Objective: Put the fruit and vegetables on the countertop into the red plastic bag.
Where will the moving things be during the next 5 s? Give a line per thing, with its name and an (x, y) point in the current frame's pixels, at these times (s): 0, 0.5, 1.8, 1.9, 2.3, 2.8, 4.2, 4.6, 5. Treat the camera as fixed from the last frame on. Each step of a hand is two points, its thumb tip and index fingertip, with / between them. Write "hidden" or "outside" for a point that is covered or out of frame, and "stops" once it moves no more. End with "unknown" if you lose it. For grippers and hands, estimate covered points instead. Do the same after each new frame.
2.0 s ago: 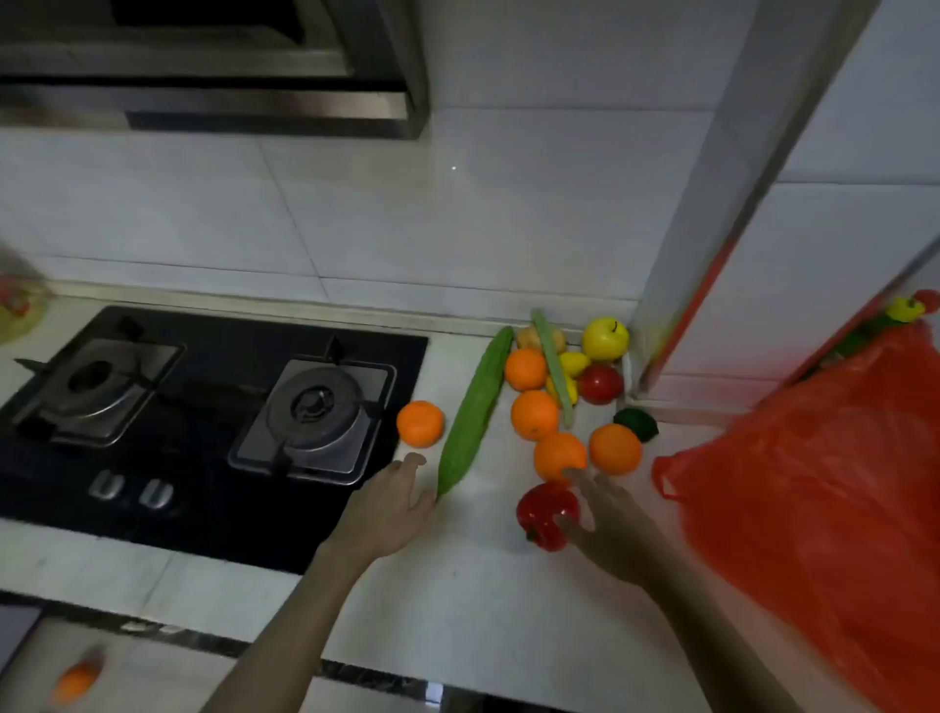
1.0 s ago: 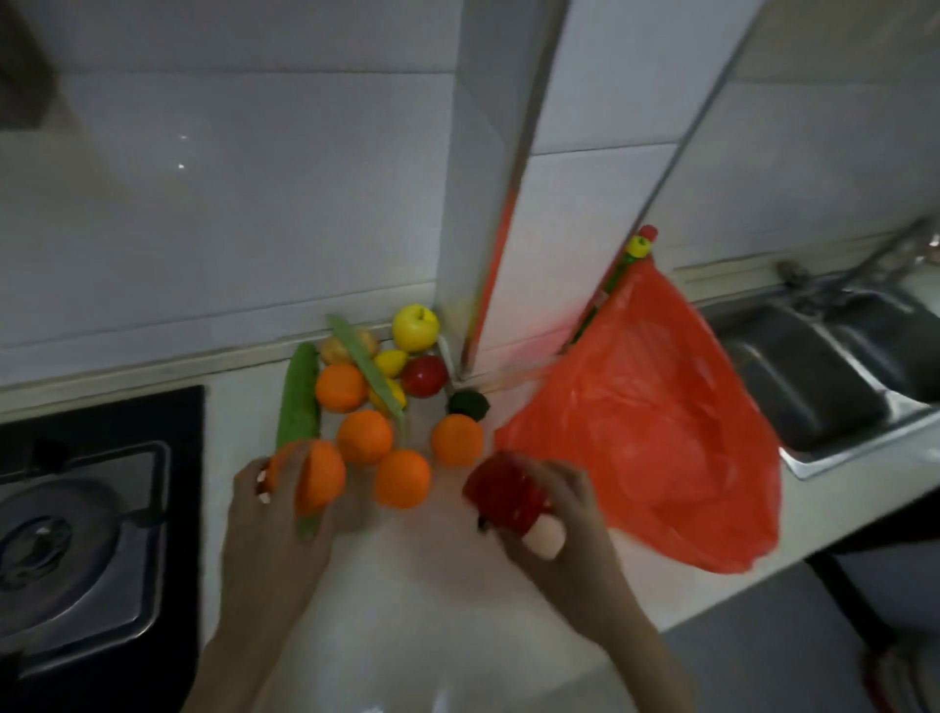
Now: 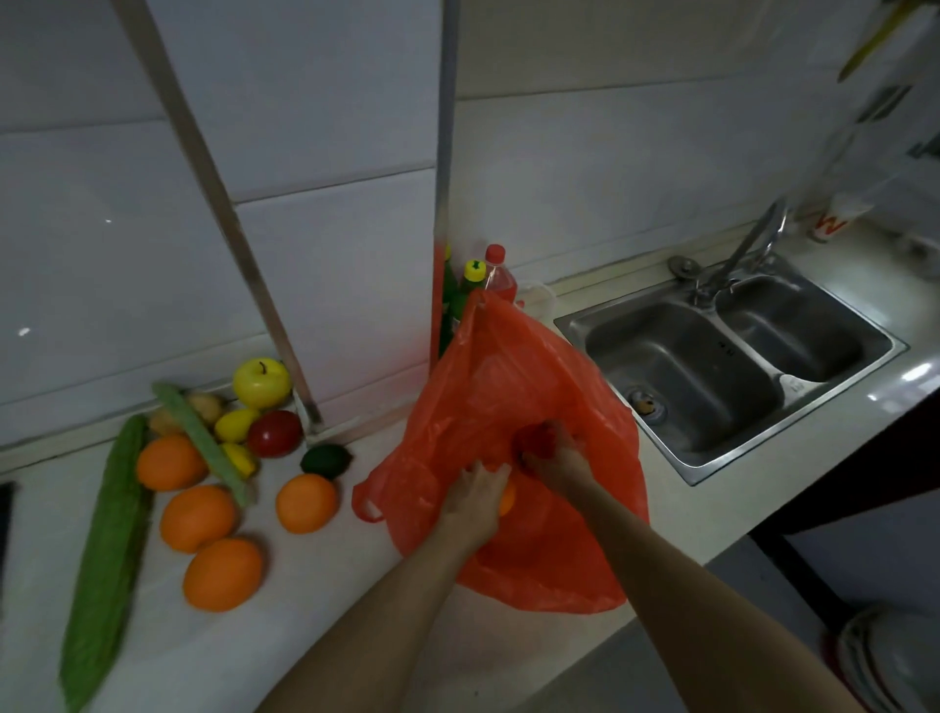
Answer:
orange: (223, 573) (223, 573) (318, 457) (398, 444) (503, 451) (489, 442) stops
orange: (307, 503) (307, 503) (426, 375) (489, 368) (510, 396) stops
orange: (198, 519) (198, 519) (198, 519) (198, 519) (198, 519) (198, 519) (204, 531) (213, 510) (417, 453)
dark green lime: (326, 460) (326, 460) (326, 460) (326, 460) (326, 460) (326, 460) (318, 470) (302, 455) (509, 428)
left hand: (485, 506)/(504, 462) (431, 499)/(425, 476) (342, 477)/(326, 423) (418, 471)/(410, 413) (506, 473)/(507, 437) (503, 462)/(503, 414) (209, 553)/(204, 517) (225, 532)/(206, 487) (433, 480)/(417, 422)
right hand: (524, 456)/(544, 424) (473, 492)/(486, 453) (399, 414)/(438, 352) (464, 397)/(504, 343) (499, 408)/(516, 366) (503, 415)/(515, 368) (315, 480)/(302, 446) (295, 470)/(285, 434) (491, 453)/(503, 410)

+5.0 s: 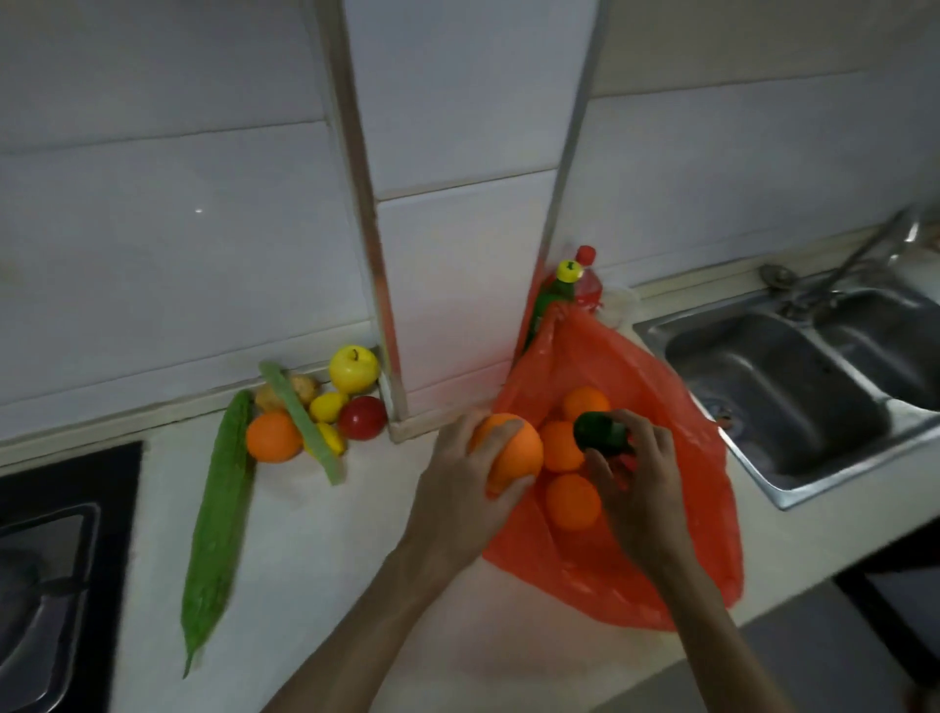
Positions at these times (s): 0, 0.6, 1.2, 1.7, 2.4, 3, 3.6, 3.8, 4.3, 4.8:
orange: (508, 448) (560, 402) (544, 405) stops
orange: (275, 437) (275, 437) (275, 437) (275, 437) (274, 434) (274, 456) (508, 483) (577, 472) (548, 431) (515, 441)
dark green lime: (599, 432) (630, 405) (627, 419) stops
pale green bean pod: (301, 419) (301, 419) (301, 419) (301, 419) (292, 408) (306, 417) (606, 503) (641, 492) (600, 439) (598, 441)
left hand: (533, 477)/(517, 419) (580, 423)/(578, 378) (430, 463)/(422, 435) (246, 504)/(233, 485) (276, 447)/(274, 416) (281, 485)/(261, 440) (517, 516)/(508, 456) (587, 497)/(586, 442) (562, 444)/(556, 401) (524, 459)/(526, 417)
right hand: (586, 456)/(602, 414) (628, 414)/(631, 387) (516, 451)/(531, 406) (328, 469)/(336, 435) (316, 462)/(297, 426) (319, 480)/(297, 440) (580, 592)/(583, 531) (626, 556)/(625, 507) (596, 471)/(593, 437) (586, 470)/(591, 429)

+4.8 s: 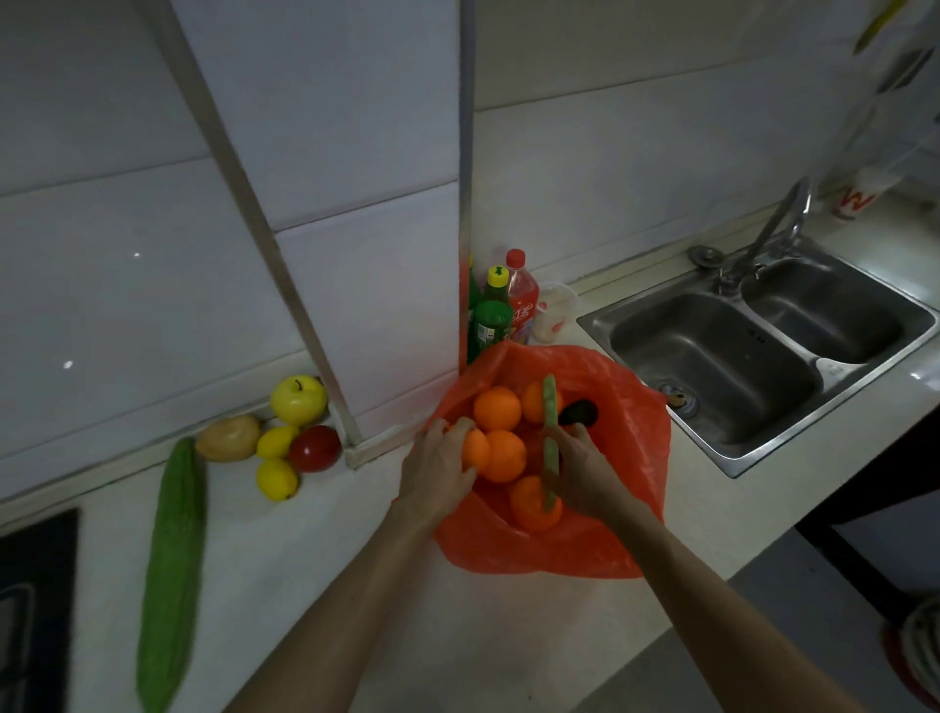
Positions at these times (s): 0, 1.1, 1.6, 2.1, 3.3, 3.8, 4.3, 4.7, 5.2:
orange: (470, 450) (453, 459) stops
yellow lemon: (278, 479) (280, 477) (277, 479) (275, 525) (496, 436) (473, 423) stops
red-green pomegranate: (314, 448) (305, 455) (310, 453) (334, 494) (571, 410) (574, 390) stops
left hand: (477, 467)/(474, 425) (274, 487)/(265, 456) (271, 490)/(271, 477) (276, 545)/(266, 501) (505, 446)/(500, 410) (460, 450)/(445, 406) (282, 506)/(260, 461) (218, 488)/(195, 450) (221, 452)/(206, 421)
right hand: (540, 468)/(541, 427) (307, 476)/(290, 441) (311, 476)/(294, 435) (324, 527)/(314, 470) (562, 426)/(578, 385) (544, 450)/(554, 402) (338, 506)/(331, 459) (264, 468)/(261, 422) (255, 416)/(258, 373)

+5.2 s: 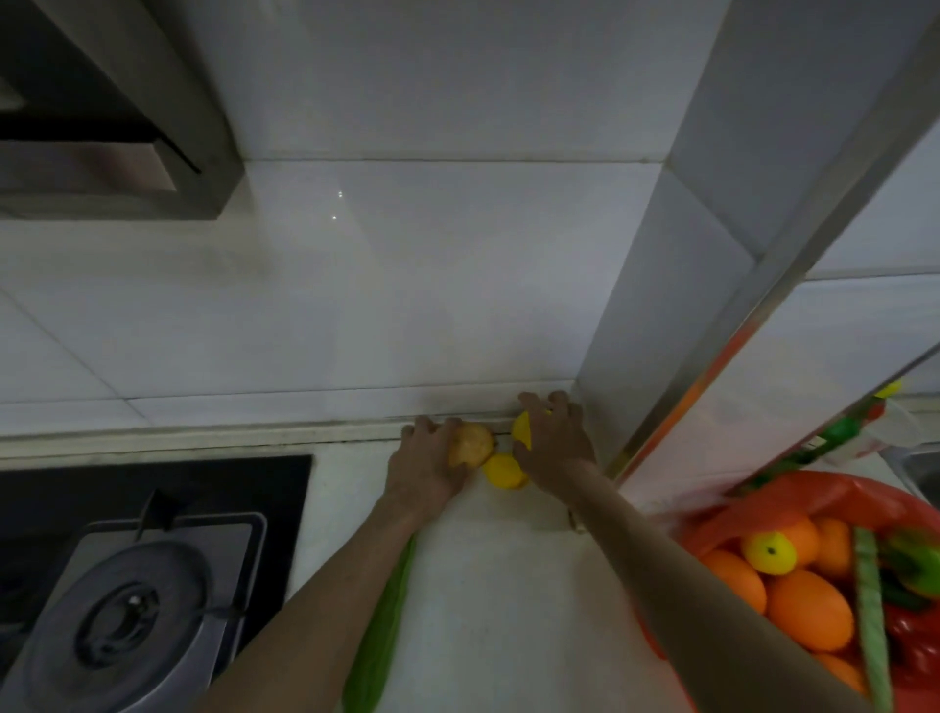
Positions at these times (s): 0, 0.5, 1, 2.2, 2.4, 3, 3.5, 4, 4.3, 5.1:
potato: (466, 444) (473, 445) (452, 464) (798, 616) (834, 624) (818, 638) (793, 659) stops
yellow apple: (529, 429) (531, 441) (512, 446) outside outside (844, 548) (859, 552) stops
long green gourd: (383, 617) (383, 617) (383, 617) (383, 617) (383, 617) (383, 617) (383, 617) (383, 617) (383, 617) (382, 586)
left hand: (468, 463)/(458, 422) (475, 457)/(474, 423) (464, 492)/(444, 437) (858, 683)/(837, 587) (893, 676)/(871, 588) (871, 688)/(866, 609) (760, 634)/(753, 580) (465, 584)/(454, 538) (407, 558)/(393, 504) (408, 547)/(405, 489)
right hand: (514, 438)/(525, 391) (537, 454)/(533, 411) (514, 488)/(518, 427) outside outside (877, 575)/(890, 520) (914, 622)/(915, 559) (600, 589)/(594, 529) (524, 528)/(525, 482) (504, 489)/(494, 457)

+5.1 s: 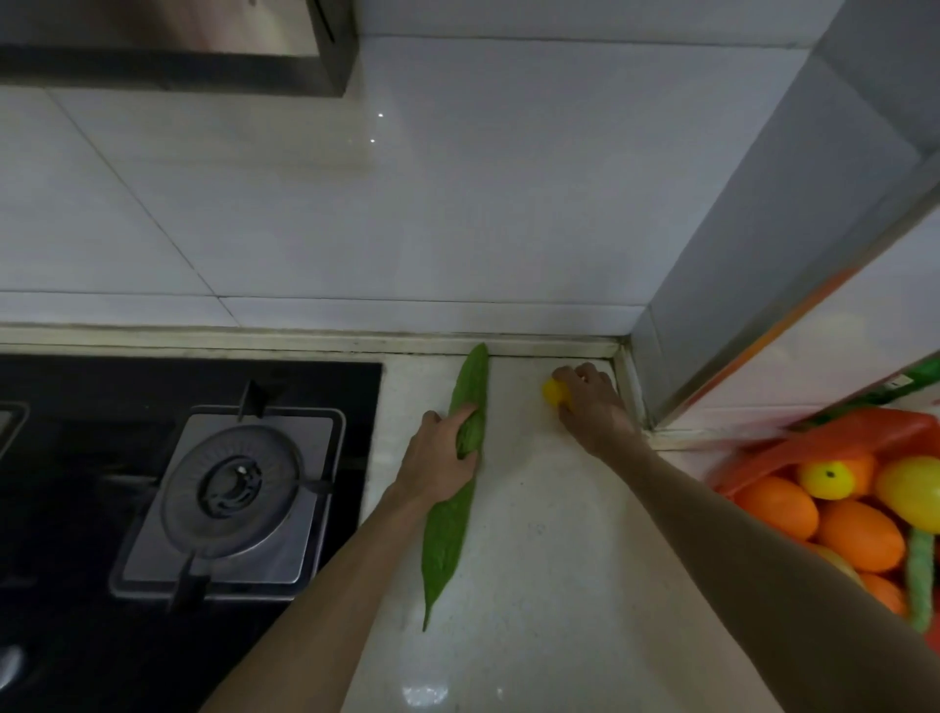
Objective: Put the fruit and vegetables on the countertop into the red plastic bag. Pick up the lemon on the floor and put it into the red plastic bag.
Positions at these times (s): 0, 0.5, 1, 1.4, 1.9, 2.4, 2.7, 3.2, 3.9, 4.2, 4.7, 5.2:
yellow lemon: (558, 393) (599, 418) (799, 508) outside outside outside outside (937, 558) (937, 558) (937, 558) (937, 558) hidden
long green gourd: (454, 478) (485, 523) (654, 593) (849, 664) (880, 602) (875, 542) (831, 535) (832, 523) (832, 523) (832, 523) (832, 523) hidden
left hand: (478, 447)/(475, 397) (518, 476)/(513, 412) (735, 556)/(736, 469) outside outside outside outside/(918, 448) outside/(939, 525) outside/(835, 677) outside outside unknown
right hand: (567, 405)/(559, 376) (593, 438)/(602, 395) (804, 534)/(832, 487) outside outside outside outside outside outside outside unknown

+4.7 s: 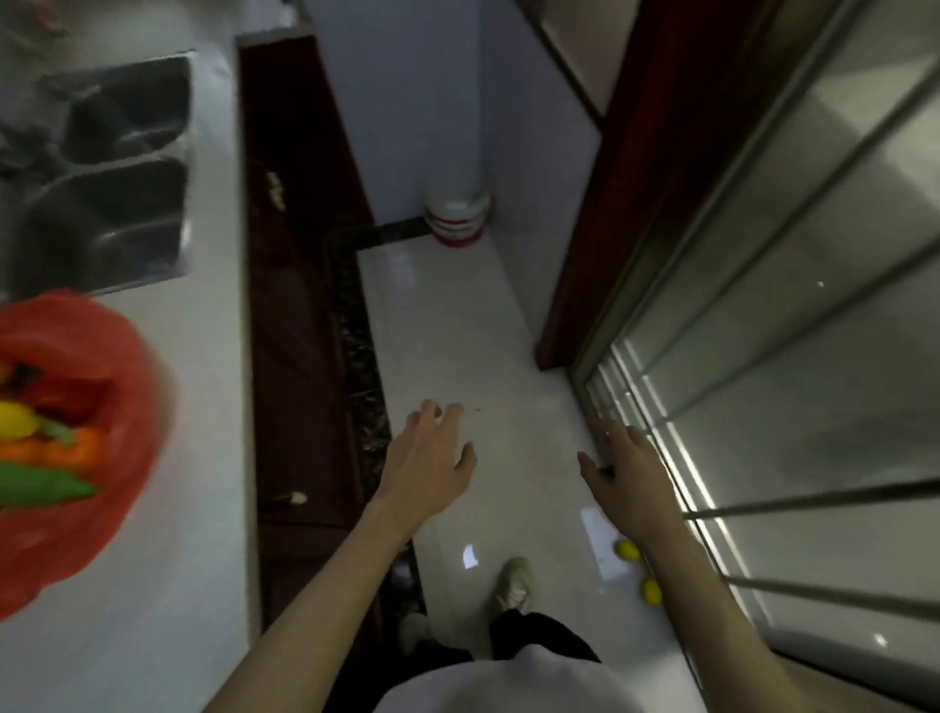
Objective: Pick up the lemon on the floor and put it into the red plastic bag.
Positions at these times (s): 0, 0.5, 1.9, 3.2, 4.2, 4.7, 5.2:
yellow lemon: (627, 550) (627, 550) (627, 550) (623, 552) (584, 380) (483, 286) (309, 324)
yellow lemon: (652, 591) (652, 591) (652, 591) (638, 582) (625, 414) (572, 317) (461, 270)
left hand: (473, 440)/(460, 407) (632, 437)/(627, 407) (627, 548)/(641, 535) (614, 554)/(626, 549) (581, 391)/(599, 371) (487, 302)/(492, 265) (321, 339)/(299, 296)
right hand: (580, 456)/(593, 424) (705, 514)/(729, 495) (642, 605)/(661, 599) (631, 585)/(645, 576) (616, 429)/(635, 403) (569, 337)/(572, 303) (471, 293)/(453, 253)

